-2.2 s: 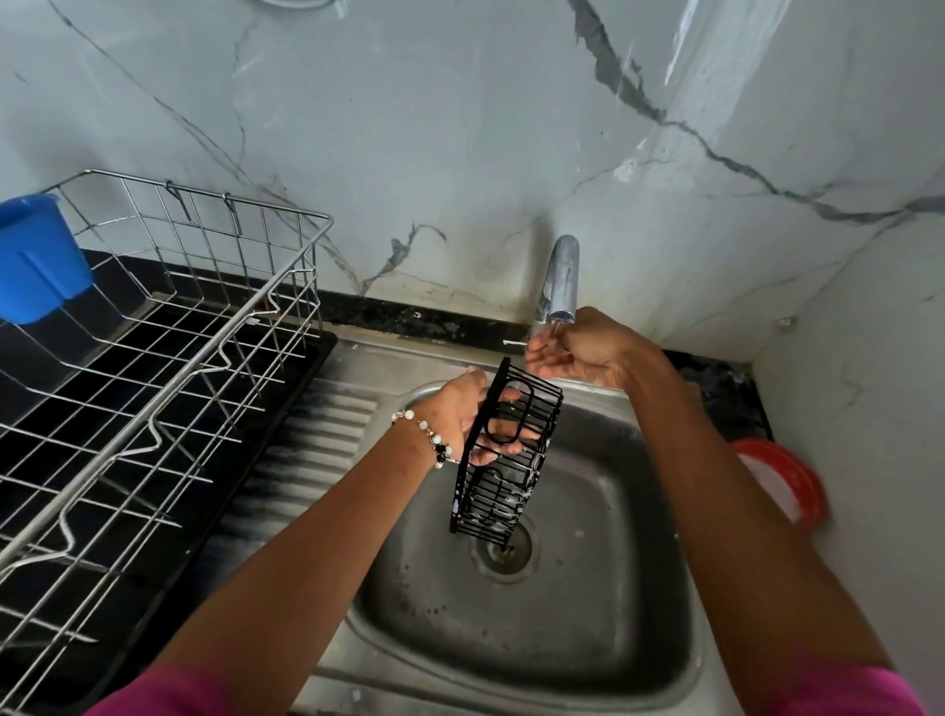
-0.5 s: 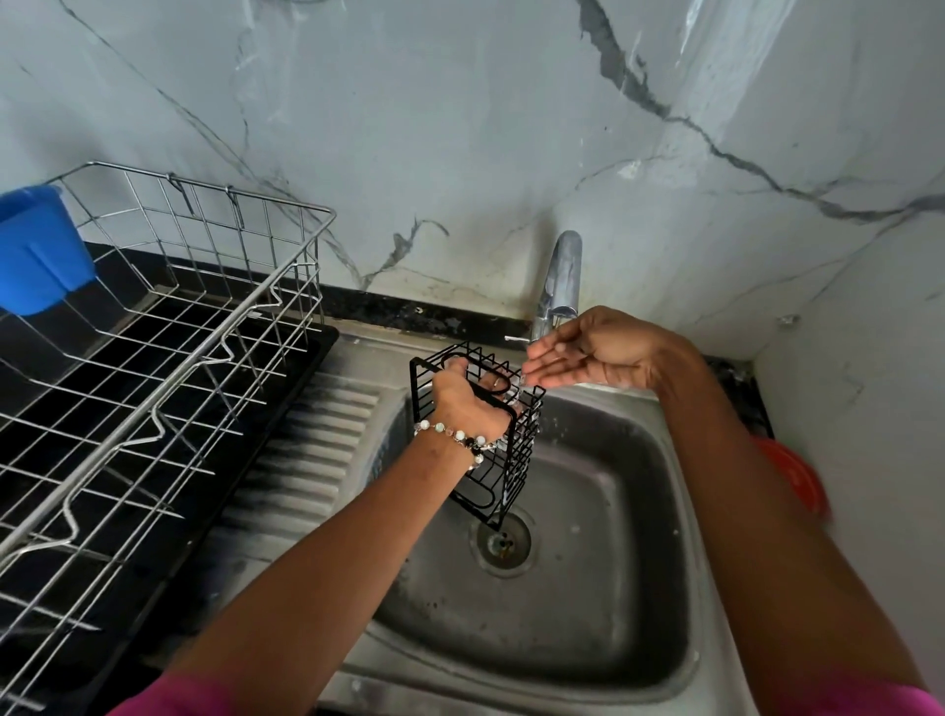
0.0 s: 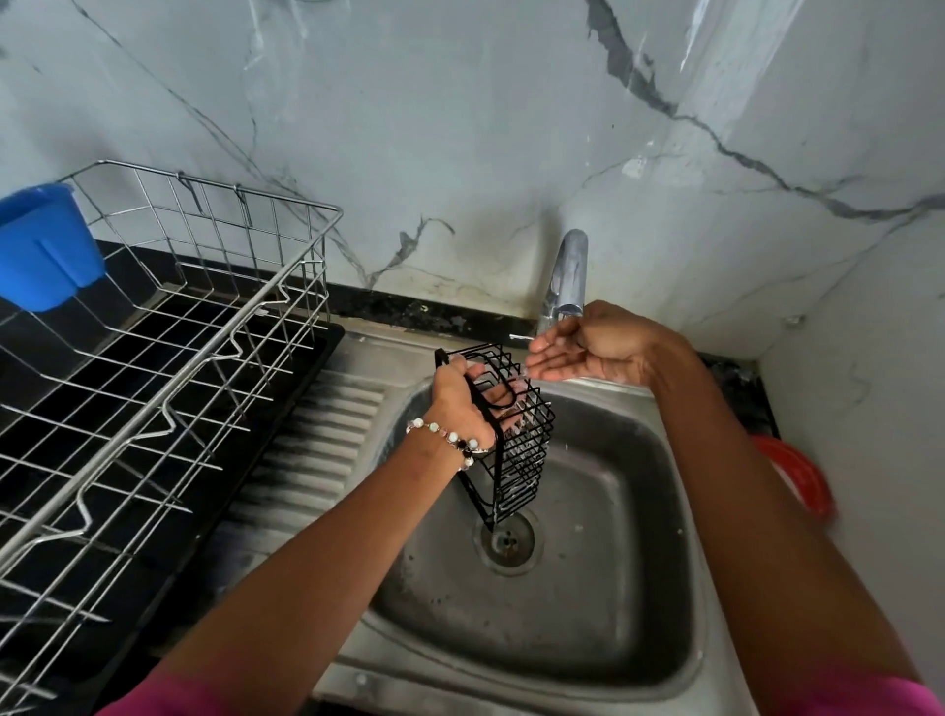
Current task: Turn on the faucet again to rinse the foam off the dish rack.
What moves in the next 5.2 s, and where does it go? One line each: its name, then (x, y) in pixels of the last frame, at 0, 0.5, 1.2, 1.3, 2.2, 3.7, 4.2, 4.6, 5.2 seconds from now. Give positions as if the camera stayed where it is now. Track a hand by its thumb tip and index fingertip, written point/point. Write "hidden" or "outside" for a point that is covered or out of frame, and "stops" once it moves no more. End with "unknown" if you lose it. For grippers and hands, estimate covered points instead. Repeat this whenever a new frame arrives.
black wire basket: (502, 435) (501, 439) (496, 454) (500, 452) (518, 446) (588, 448) (544, 437) (510, 433) (492, 446)
left hand: (464, 357)/(489, 367) (470, 356)/(497, 373) (482, 375)/(494, 394) (483, 375)/(494, 395) (489, 371)/(480, 391) (564, 397)/(561, 385) (503, 378)/(501, 383) (468, 374)/(463, 381) (447, 390)/(442, 398)
right hand: (562, 355)/(539, 359) (567, 356)/(541, 361) (565, 341)/(543, 349) (566, 354)/(555, 361) (532, 429)/(530, 418) (562, 347)/(537, 350) (544, 350)/(525, 355) (511, 323)/(502, 351) (488, 298)/(483, 330)

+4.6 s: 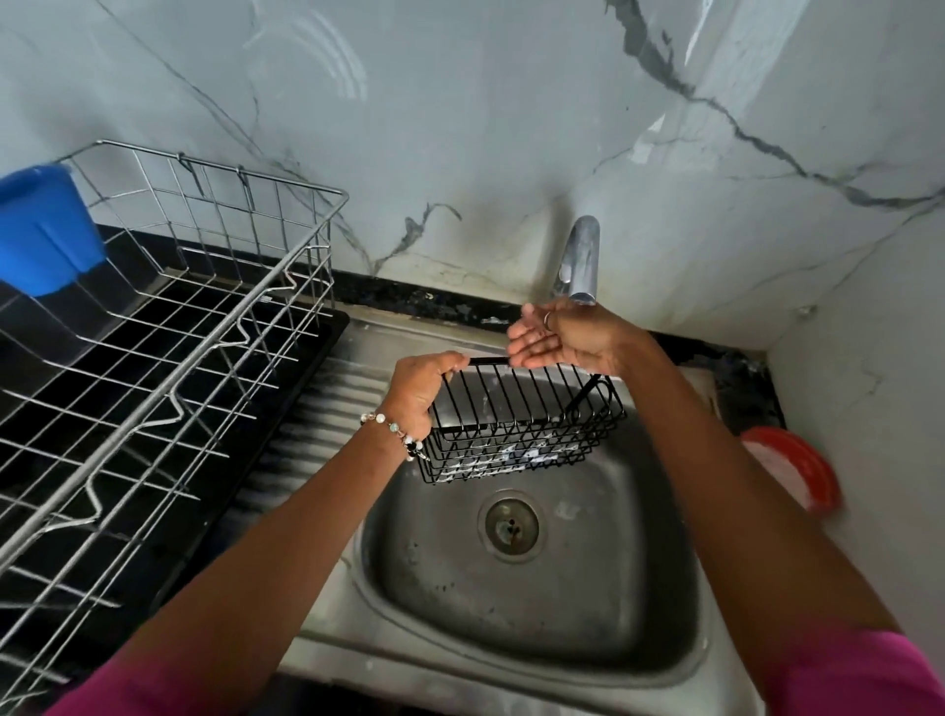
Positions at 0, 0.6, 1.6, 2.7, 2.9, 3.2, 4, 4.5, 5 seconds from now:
black wire basket: (517, 421) (499, 434) (498, 438) (513, 433) (512, 440) (514, 433) (535, 435) (527, 443) (523, 469)
left hand: (475, 362)/(470, 368) (454, 377)/(449, 385) (457, 381)/(451, 391) (447, 389)/(442, 392) (429, 405)/(425, 407) (440, 413)/(439, 439) (529, 356)/(533, 368) (535, 381)/(543, 388) (515, 363)/(550, 376)
right hand: (519, 310)/(509, 339) (496, 284)/(491, 317) (513, 338)/(511, 362) (556, 367)/(579, 351) (551, 365)/(575, 345) (524, 368)/(549, 319) (555, 321)/(541, 327) (563, 341)/(540, 340) (551, 356)/(523, 359)

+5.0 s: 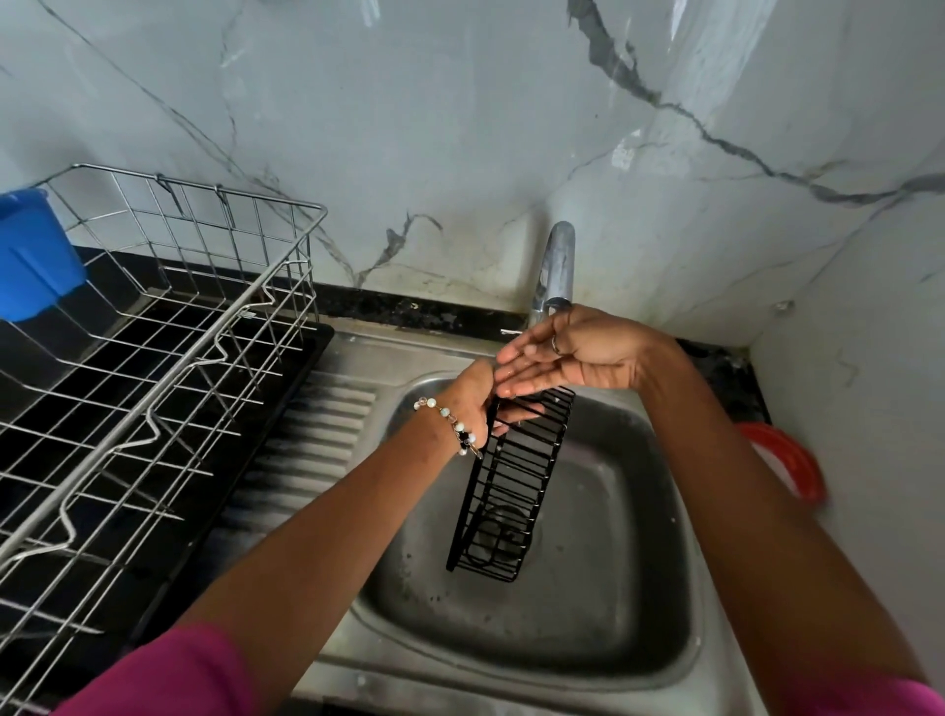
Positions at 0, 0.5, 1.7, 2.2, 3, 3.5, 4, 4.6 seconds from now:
black wire basket: (511, 475) (517, 461) (492, 456) (489, 440) (482, 449) (488, 444) stops
left hand: (499, 370)/(533, 381) (504, 377)/(527, 385) (493, 433)/(523, 403) (473, 440)/(507, 405) (468, 377)/(475, 396) (448, 372)/(463, 392) (441, 362)/(456, 379) (454, 362)/(466, 378)
right hand: (532, 362)/(506, 366) (549, 356)/(523, 357) (541, 345)/(520, 349) (545, 341)/(526, 342) (512, 379)/(506, 383) (533, 348)/(515, 351) (552, 351)/(531, 350) (543, 356)/(516, 354)

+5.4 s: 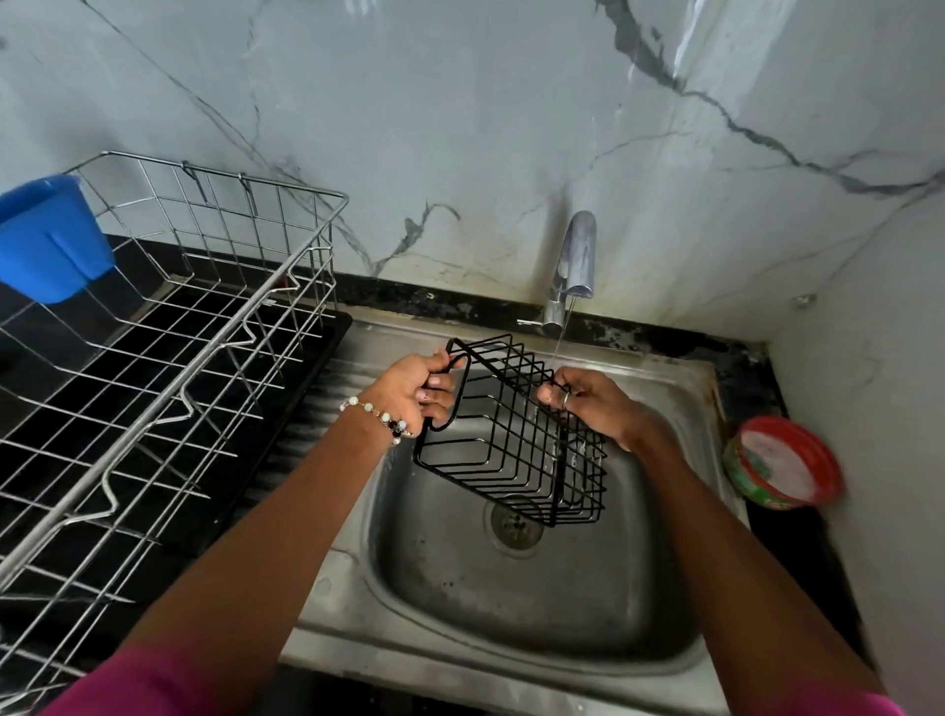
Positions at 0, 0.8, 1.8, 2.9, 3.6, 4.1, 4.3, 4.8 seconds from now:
black wire basket: (514, 433) (531, 445) (565, 438) (523, 391) (486, 362) (506, 370) (515, 390) (538, 417)
left hand: (449, 355)/(459, 368) (525, 424)/(484, 434) (533, 423)/(521, 429) (509, 406)/(470, 375) (473, 399)/(435, 372) (470, 422)/(464, 379) (454, 437)/(444, 429) (482, 401)/(462, 423)
right hand: (534, 391)/(545, 399) (559, 407)/(563, 418) (565, 342)/(543, 341) (568, 345)/(541, 344) (553, 384)/(562, 338) (577, 386)/(569, 367) (579, 418)/(587, 401) (582, 476)/(600, 456)

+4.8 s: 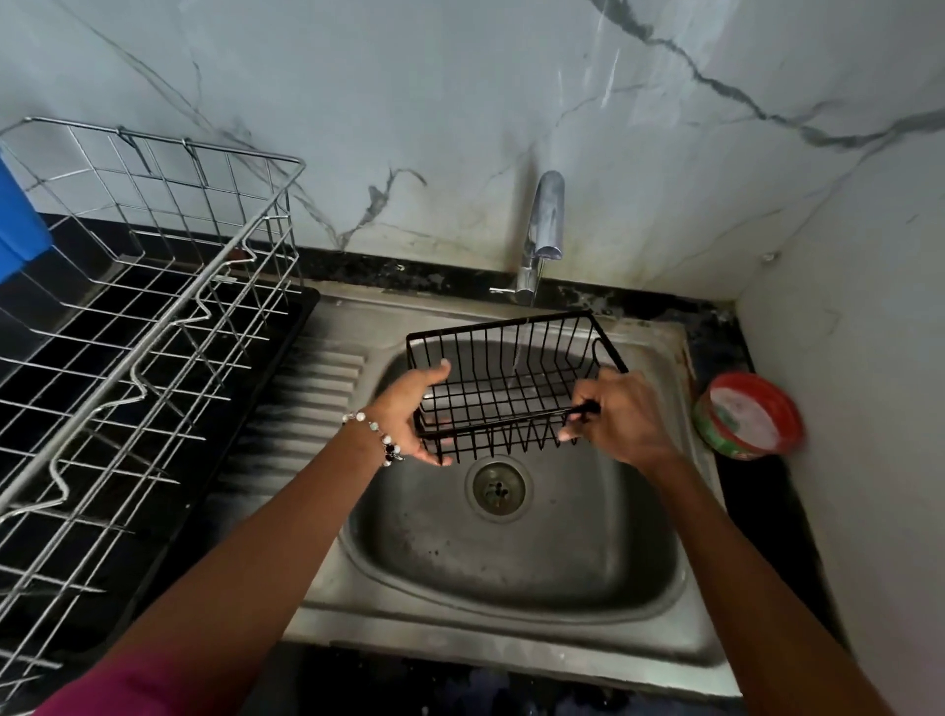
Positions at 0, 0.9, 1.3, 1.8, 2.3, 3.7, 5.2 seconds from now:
black wire basket: (514, 384) (484, 384) (490, 381) (462, 372) (464, 351) (498, 350) (534, 352)
left hand: (457, 371)/(439, 394) (403, 396)/(410, 350) (408, 391)/(418, 346) (380, 383)/(387, 337) (378, 365)/(380, 302) (413, 362)/(413, 299) (446, 314)/(452, 314)
right hand: (559, 439)/(575, 418) (551, 360)/(533, 356) (568, 362)/(548, 356) (540, 353)/(520, 350) (548, 333)/(523, 331) (584, 324)/(560, 315) (573, 327)/(554, 330)

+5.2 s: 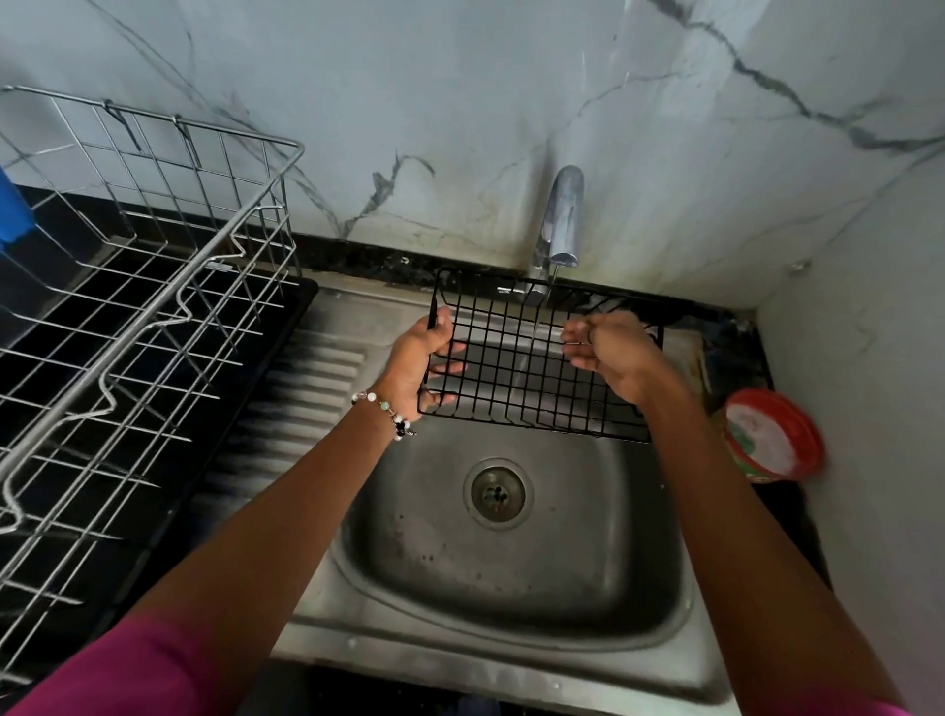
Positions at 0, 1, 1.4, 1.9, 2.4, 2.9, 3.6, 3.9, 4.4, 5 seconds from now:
black wire basket: (540, 359) (595, 368) (596, 368) (599, 363) (591, 410) (478, 444) (453, 423) (441, 404) (441, 374) (462, 333)
left hand: (448, 315)/(455, 314) (476, 331)/(511, 356) (477, 336)/(516, 371) (465, 328)/(516, 362) (475, 347)/(511, 392) (483, 329)/(454, 355) (478, 298)/(442, 309) (471, 287)/(423, 276) (447, 298)/(423, 251) (438, 316)/(442, 228)
right hand: (583, 334)/(562, 335) (528, 336)/(506, 342) (527, 339)/(503, 340) (513, 329)/(487, 329) (519, 339)/(493, 338) (527, 333)/(510, 338) (528, 332)/(503, 330) (532, 346)/(511, 352) (536, 349)/(515, 354) (546, 349)/(526, 346)

